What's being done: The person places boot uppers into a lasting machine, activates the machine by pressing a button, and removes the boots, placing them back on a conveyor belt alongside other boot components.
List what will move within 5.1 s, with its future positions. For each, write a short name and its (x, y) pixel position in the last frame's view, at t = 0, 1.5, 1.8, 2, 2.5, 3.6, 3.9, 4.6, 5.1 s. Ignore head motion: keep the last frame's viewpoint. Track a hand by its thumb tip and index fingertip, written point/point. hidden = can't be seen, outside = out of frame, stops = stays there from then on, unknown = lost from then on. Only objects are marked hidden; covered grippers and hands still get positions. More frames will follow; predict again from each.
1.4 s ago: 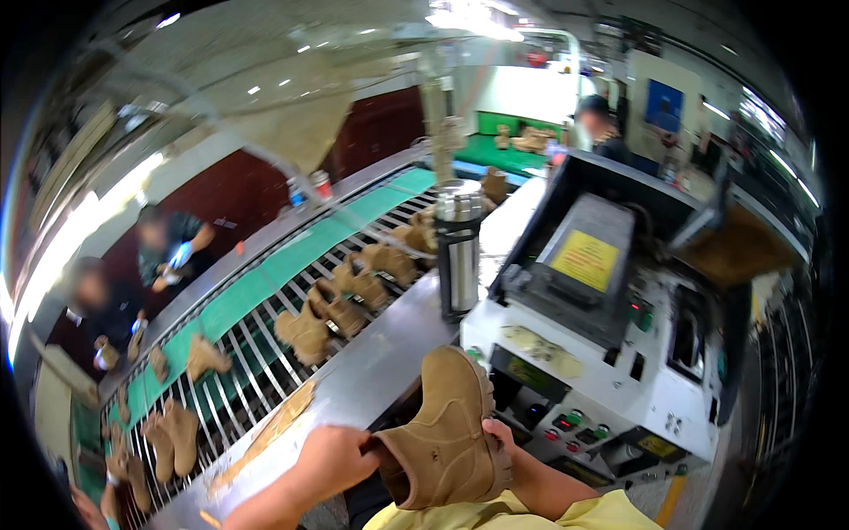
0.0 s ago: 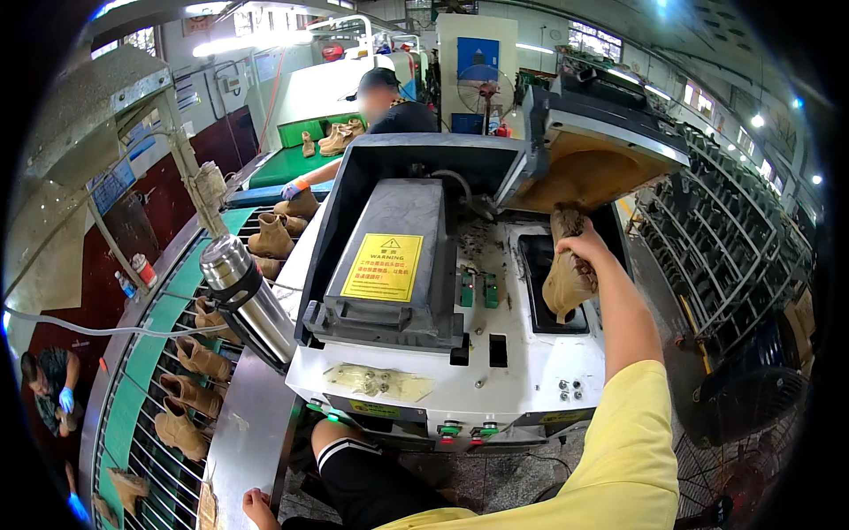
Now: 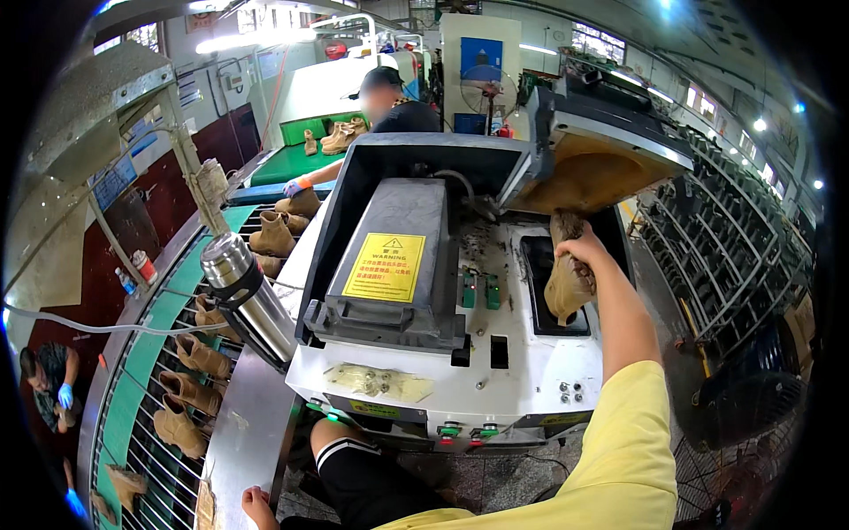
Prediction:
tan suede boot: (569, 272) (529, 343) hidden hidden hidden hidden hidden hidden hidden
left hand: (252, 486)/(257, 491) (282, 473)/(283, 470) (215, 512)/(218, 513) (219, 511)/(221, 514) (217, 511)/(220, 514) (217, 515)/(219, 518) (215, 519)/(220, 524) (215, 523)/(216, 528) (218, 526)/(220, 529)
right hand: (559, 250)/(581, 222) (542, 472)/(564, 442) unknown

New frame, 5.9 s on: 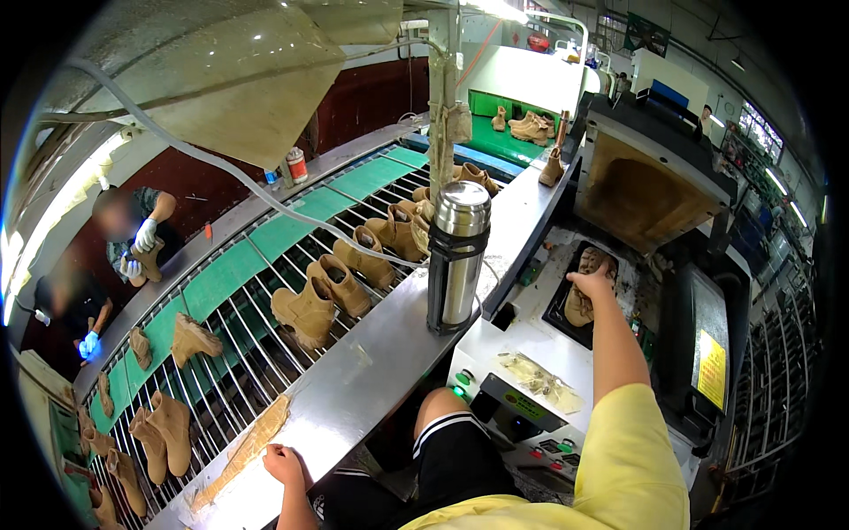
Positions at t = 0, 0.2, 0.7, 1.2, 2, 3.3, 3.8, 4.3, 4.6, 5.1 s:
tan suede boot: (586, 288) (589, 290) (578, 314) (334, 408) (277, 336) (286, 333) stops
tan suede boot: (192, 341) (192, 341) (192, 341) (192, 341) (192, 341) (243, 437) (383, 458) (415, 448) (459, 424) (610, 293)
left hand: (283, 451)/(282, 450) (289, 456)/(288, 455) (436, 443)/(440, 434) (323, 447)/(330, 419) (285, 359)/(267, 348) (207, 448)/(223, 463) (324, 526)/(334, 528) (380, 488)/(381, 480) (421, 457)/(424, 444) (308, 436)/(310, 444)
right hand: (576, 280)/(613, 261) (582, 278)/(615, 263) (612, 319)/(629, 288) (382, 445)/(385, 407) (339, 419)/(335, 405) (281, 454)/(244, 406) (413, 487)/(391, 410) (447, 487)/(455, 388) (478, 451)/(509, 372) (621, 279)/(650, 260)

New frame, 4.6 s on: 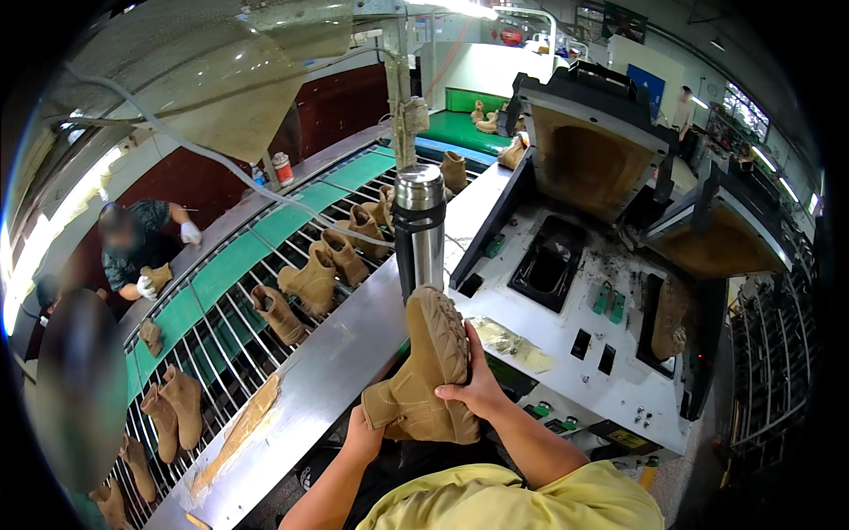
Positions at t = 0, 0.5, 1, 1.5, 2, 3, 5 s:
tan suede boot: (670, 318) (670, 318) (670, 318) (670, 318) (674, 314) (644, 374) (262, 334)
tan suede boot: (427, 375) (565, 252) (569, 267) (553, 262) stops
left hand: (394, 407)/(397, 396) (301, 407)/(303, 415) (301, 415)/(305, 425) (317, 412)/(313, 408) (404, 368)/(419, 368) (429, 436)/(433, 420) (306, 395)/(287, 386)
right hand: (439, 391)/(467, 323) (574, 239)/(606, 222) (563, 244)/(593, 239) (583, 289)/(603, 270) (658, 331)/(686, 320) (616, 404)/(624, 389) unknown

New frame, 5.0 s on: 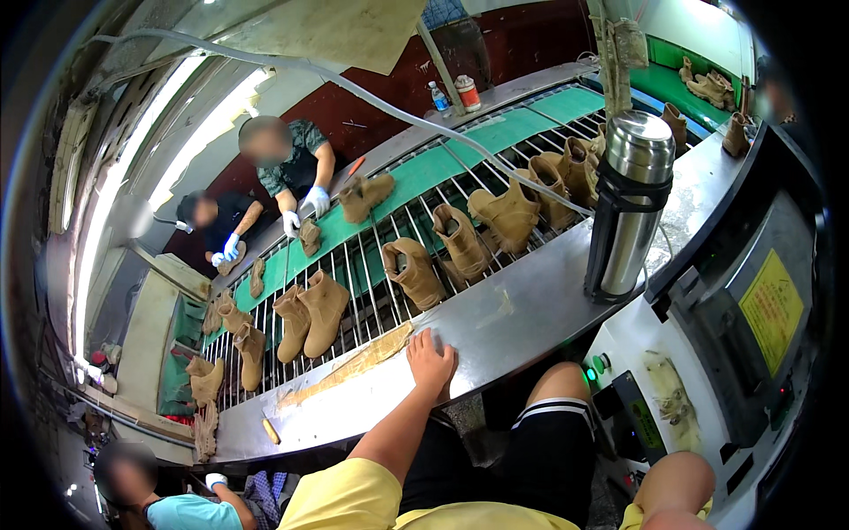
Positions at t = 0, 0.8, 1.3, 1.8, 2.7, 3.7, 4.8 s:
tan suede boot: (363, 196) (363, 196) (363, 196) (363, 196) (399, 198) (410, 404) hidden
left hand: (446, 346)/(428, 330) (447, 346)/(434, 333) (447, 346)/(435, 334) (376, 263)/(375, 262) (395, 196)/(400, 199) (374, 418)/(371, 431) (593, 441)/(601, 439)

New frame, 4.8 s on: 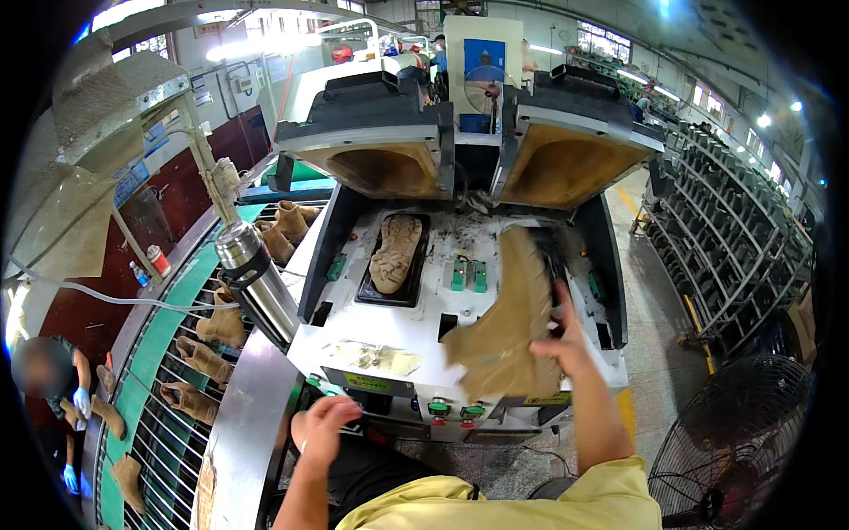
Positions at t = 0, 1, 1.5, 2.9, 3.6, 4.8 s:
tan suede boot: (395, 252) (395, 252) (395, 252) (365, 299) (165, 442) (177, 432)
tan suede boot: (511, 325) (557, 258) (551, 270) stops
left hand: (340, 411)/(346, 407) (303, 443)/(307, 443) (480, 421)/(484, 422) (304, 434)/(305, 407) (167, 445)/(160, 444) (141, 501)/(141, 503)
right hand: (532, 347)/(555, 282) (553, 265)/(568, 256) (610, 400)/(605, 407) (396, 307)/(401, 275) (266, 488)/(254, 479) (235, 502)/(231, 498)

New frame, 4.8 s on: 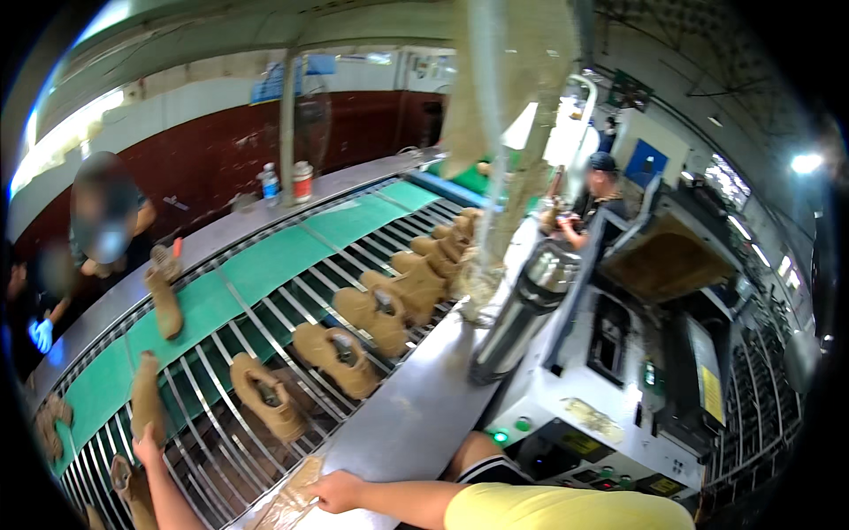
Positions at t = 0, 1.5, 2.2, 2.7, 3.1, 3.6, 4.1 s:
tan suede boot: (147, 401) outside outside (498, 497) (514, 477) (631, 342) (607, 343)
left hand: (155, 423)/(149, 420) outside (435, 524)/(414, 505) outside (512, 520)/(508, 501) (347, 499)/(350, 500) (348, 507)/(350, 509)
right hand: (324, 501)/(317, 493) (442, 491)/(409, 507) (517, 513)/outside (569, 500)/(539, 461) (593, 505)/(579, 438) (659, 349)/(673, 322) (619, 330)/(638, 321)

